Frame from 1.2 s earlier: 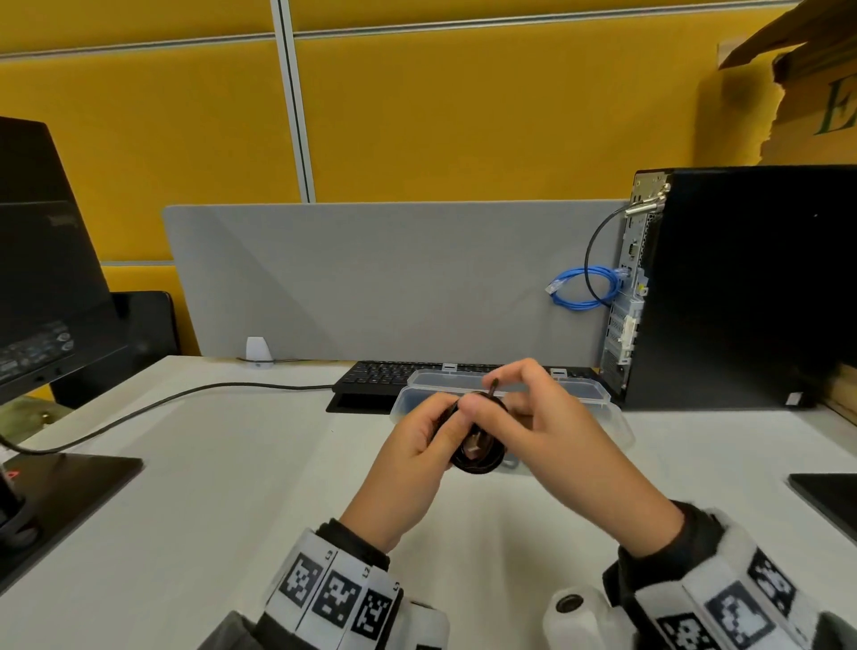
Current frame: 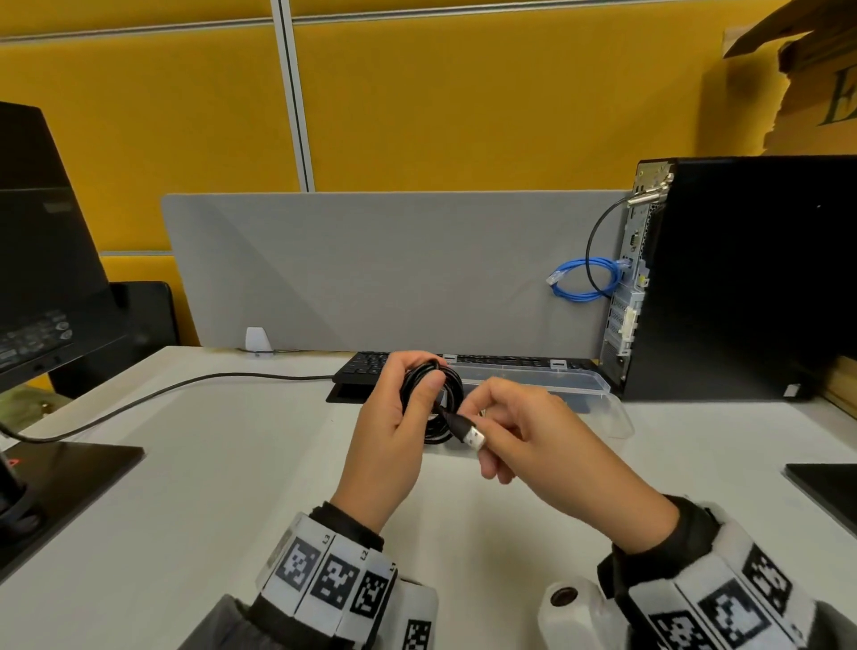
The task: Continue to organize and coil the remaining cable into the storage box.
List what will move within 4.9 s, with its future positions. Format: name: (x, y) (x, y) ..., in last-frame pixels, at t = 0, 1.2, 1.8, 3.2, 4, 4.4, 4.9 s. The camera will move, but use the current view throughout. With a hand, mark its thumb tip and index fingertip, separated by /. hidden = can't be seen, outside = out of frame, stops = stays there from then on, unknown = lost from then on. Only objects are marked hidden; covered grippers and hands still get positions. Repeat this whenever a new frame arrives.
coiled black USB cable: (434, 402) (429, 414) (442, 418) (463, 425) (450, 427) (495, 420) (598, 407)
left hand: (443, 366)/(450, 365) (431, 369)/(436, 375) (446, 381)/(445, 387) (510, 467)/(473, 398) (491, 445)/(474, 364) (519, 434)/(503, 364) (544, 411)/(550, 414)
right hand: (460, 412)/(456, 425) (458, 411)/(442, 435) (458, 398)/(451, 427) (460, 402)/(455, 401) (455, 414)/(446, 426) (483, 412)/(462, 391) (593, 388)/(587, 388)

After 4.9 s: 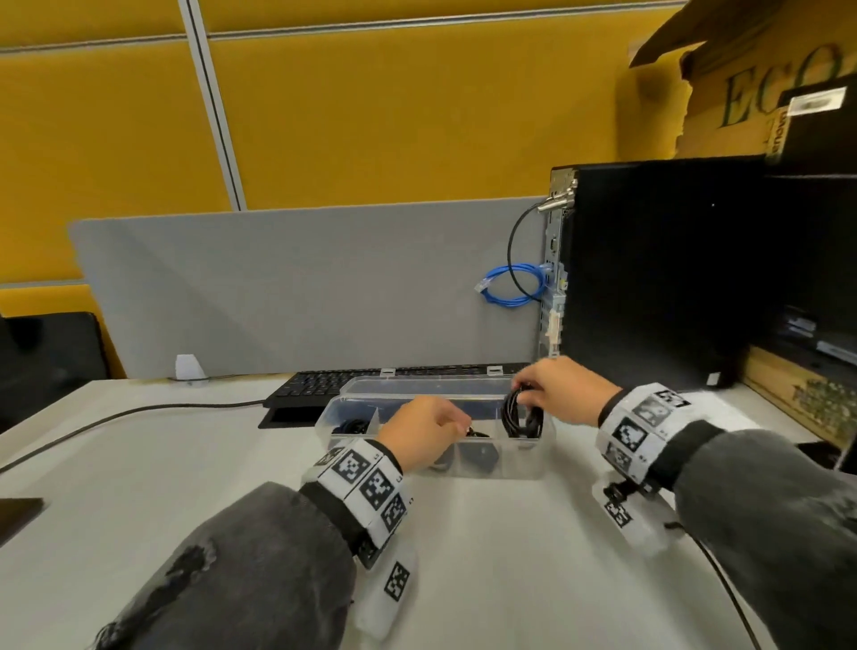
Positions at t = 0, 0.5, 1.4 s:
coiled black USB cable: (522, 413) (526, 455) (523, 460)
left hand: (465, 422)/(474, 424) (472, 435)/(470, 432) (356, 434)/(366, 435)
right hand: (515, 394)/(513, 394) (506, 428)/(512, 418) (516, 451)/(512, 449)

